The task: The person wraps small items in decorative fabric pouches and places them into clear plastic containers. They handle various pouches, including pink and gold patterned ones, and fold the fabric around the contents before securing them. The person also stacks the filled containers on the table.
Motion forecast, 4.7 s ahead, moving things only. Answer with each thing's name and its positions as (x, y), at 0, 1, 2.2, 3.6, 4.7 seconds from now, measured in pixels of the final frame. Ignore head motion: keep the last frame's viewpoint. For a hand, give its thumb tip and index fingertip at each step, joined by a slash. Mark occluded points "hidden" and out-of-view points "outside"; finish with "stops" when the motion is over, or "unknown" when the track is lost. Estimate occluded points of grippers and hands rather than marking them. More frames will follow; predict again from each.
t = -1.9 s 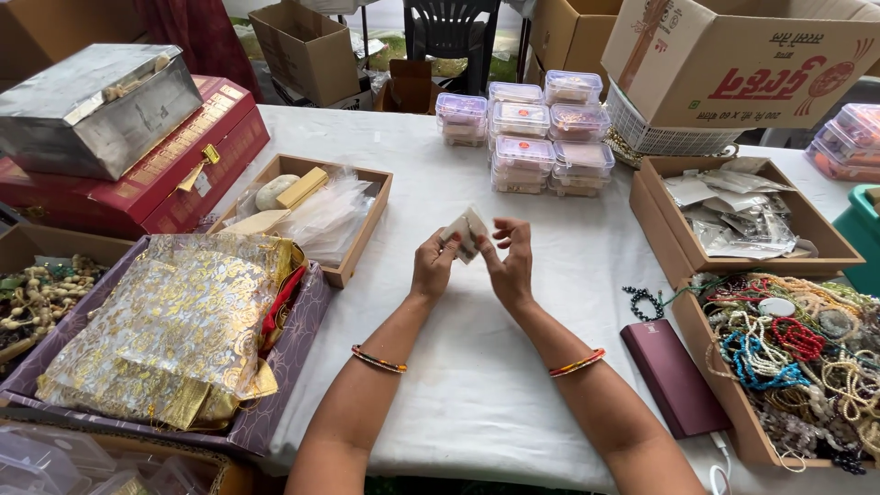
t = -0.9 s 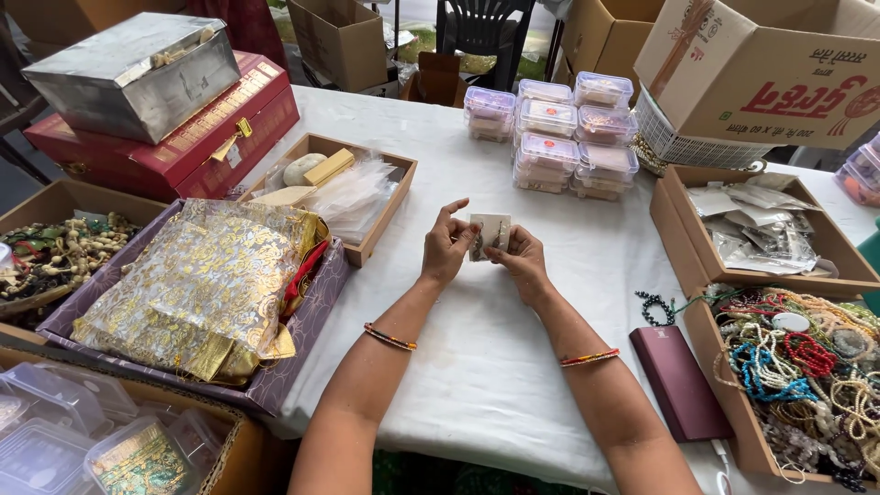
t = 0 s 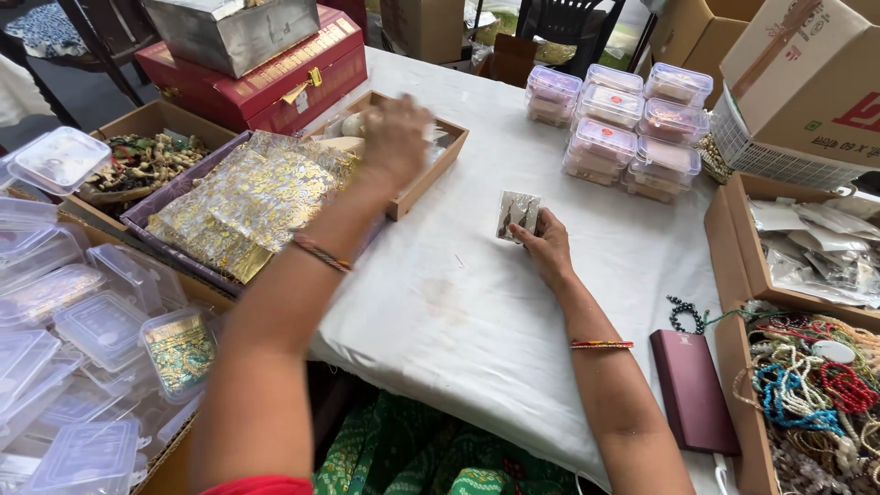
small earring card packet: (517, 216) (523, 218) (568, 203) (559, 207) (550, 218)
gold patterned sheer fabric pouch: (259, 197) (284, 209) (497, 220) (485, 200) (490, 200)
left hand: (428, 146)/(420, 115) (275, 189)/(263, 159) (479, 177)/(490, 157) (529, 194)/(529, 200) (518, 198)/(522, 201)
right hand: (511, 223)/(518, 218) (517, 226)/(523, 221) (560, 210)/(570, 210) (560, 217)/(562, 214) (555, 220)/(560, 212)

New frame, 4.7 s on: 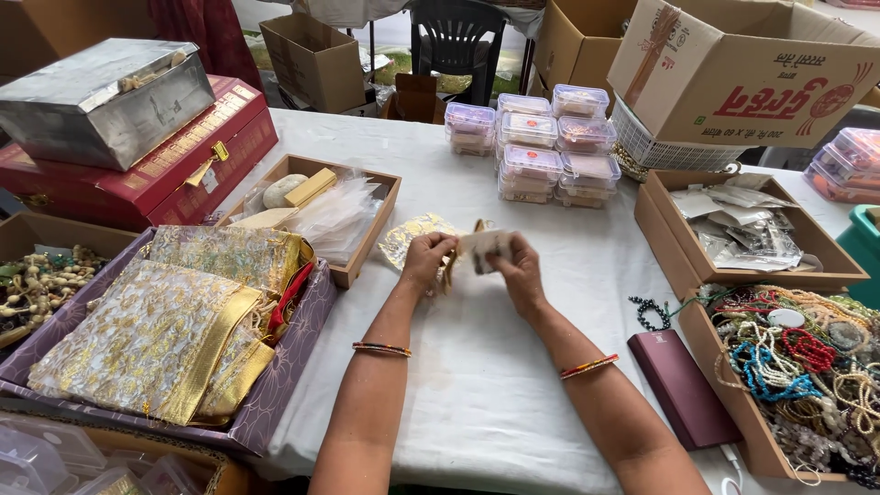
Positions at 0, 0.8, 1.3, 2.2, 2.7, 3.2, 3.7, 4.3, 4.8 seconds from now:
gold patterned sheer fabric pouch: (424, 245) (438, 250) (423, 252) (451, 240) (462, 247) (472, 244) stops
left hand: (450, 237)/(455, 238) (454, 234)/(453, 238) (464, 236)/(461, 238) (459, 246)/(454, 222) (448, 245)/(454, 220) (448, 247)/(459, 228) (449, 254)/(449, 230) stops
right hand: (492, 251)/(494, 243) (495, 242)/(503, 232) (463, 274)/(463, 250) (469, 276)/(474, 249) (468, 279)/(468, 267) (473, 272)/(468, 244) (468, 276)/(465, 252) (469, 276)/(465, 243) (468, 276)/(462, 250)

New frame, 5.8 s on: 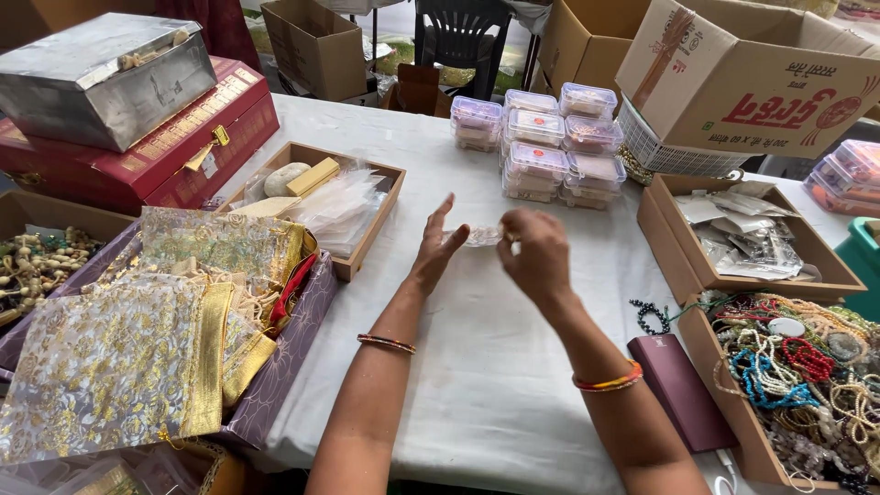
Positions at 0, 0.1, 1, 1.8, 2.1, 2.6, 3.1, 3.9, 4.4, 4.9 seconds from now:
gold patterned sheer fabric pouch: (483, 237) (493, 233) (492, 253) (501, 261) (503, 258) (502, 218) (529, 229) (533, 234) (514, 241) (515, 240)
left hand: (474, 234)/(457, 201) (474, 240)/(449, 193) (450, 236)/(457, 231) (463, 253)/(466, 239) (456, 257)/(468, 250) (456, 238)/(466, 229) (494, 256)/(495, 246) (488, 259)/(494, 234) (477, 244)/(476, 224) (480, 247)/(473, 235)
right hand: (504, 237)/(503, 226) (522, 220)/(528, 206) (532, 247)/(528, 235) (538, 238)/(535, 240) (544, 235)/(542, 243) (558, 220)/(513, 226) (504, 245)/(498, 239) (494, 255)/(494, 242) (483, 268)/(483, 246) (483, 269)/(483, 247)

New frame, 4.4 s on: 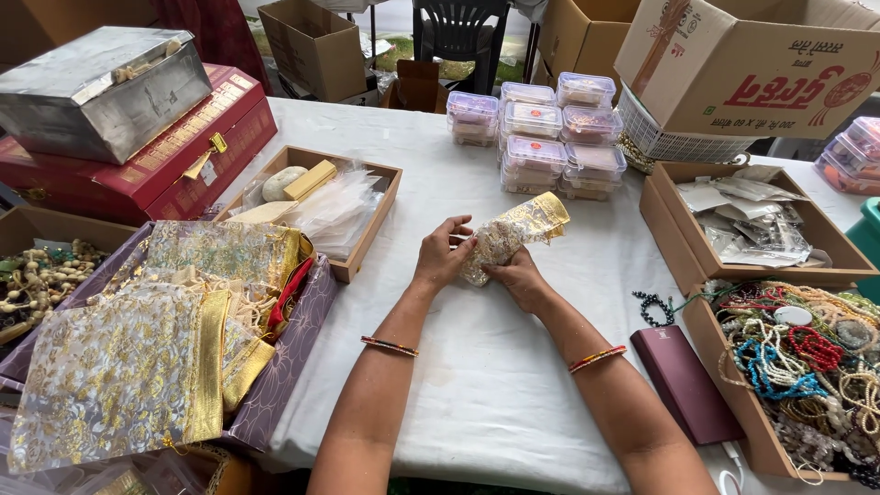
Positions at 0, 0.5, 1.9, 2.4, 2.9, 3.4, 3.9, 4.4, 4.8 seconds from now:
gold patterned sheer fabric pouch: (513, 235) (514, 234) (493, 218) (497, 235) (484, 268) (481, 261) (489, 246) (490, 255) (499, 240)
left hand: (475, 240)/(474, 220) (479, 243)/(472, 231) (475, 237)/(469, 219) (471, 240)/(473, 240) (457, 243)/(469, 243) (451, 240)/(461, 235) (479, 239)/(478, 243) (486, 250)/(477, 235) (482, 248)/(479, 234)
right hand: (483, 264)/(482, 242) (483, 265)/(482, 243) (491, 257)/(496, 230) (494, 248)/(493, 238) (497, 254)/(482, 241) (475, 272)/(471, 239) (489, 246)/(483, 242) (498, 241)/(493, 236) (495, 242)/(495, 231)

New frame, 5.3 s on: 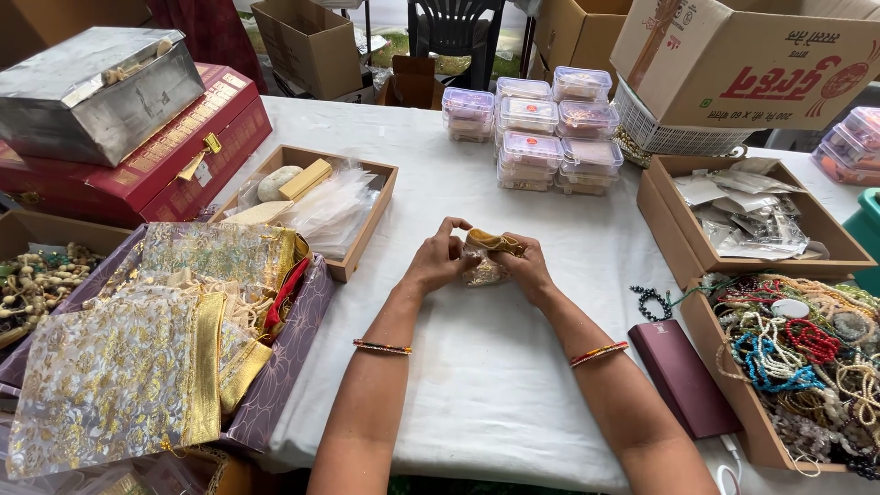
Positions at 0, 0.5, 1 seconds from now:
left hand: (483, 264)/(465, 236) (466, 236)/(467, 235) (459, 235)/(470, 242)
right hand: (489, 254)/(485, 247) (491, 243)/(491, 236) (508, 237)/(489, 243)

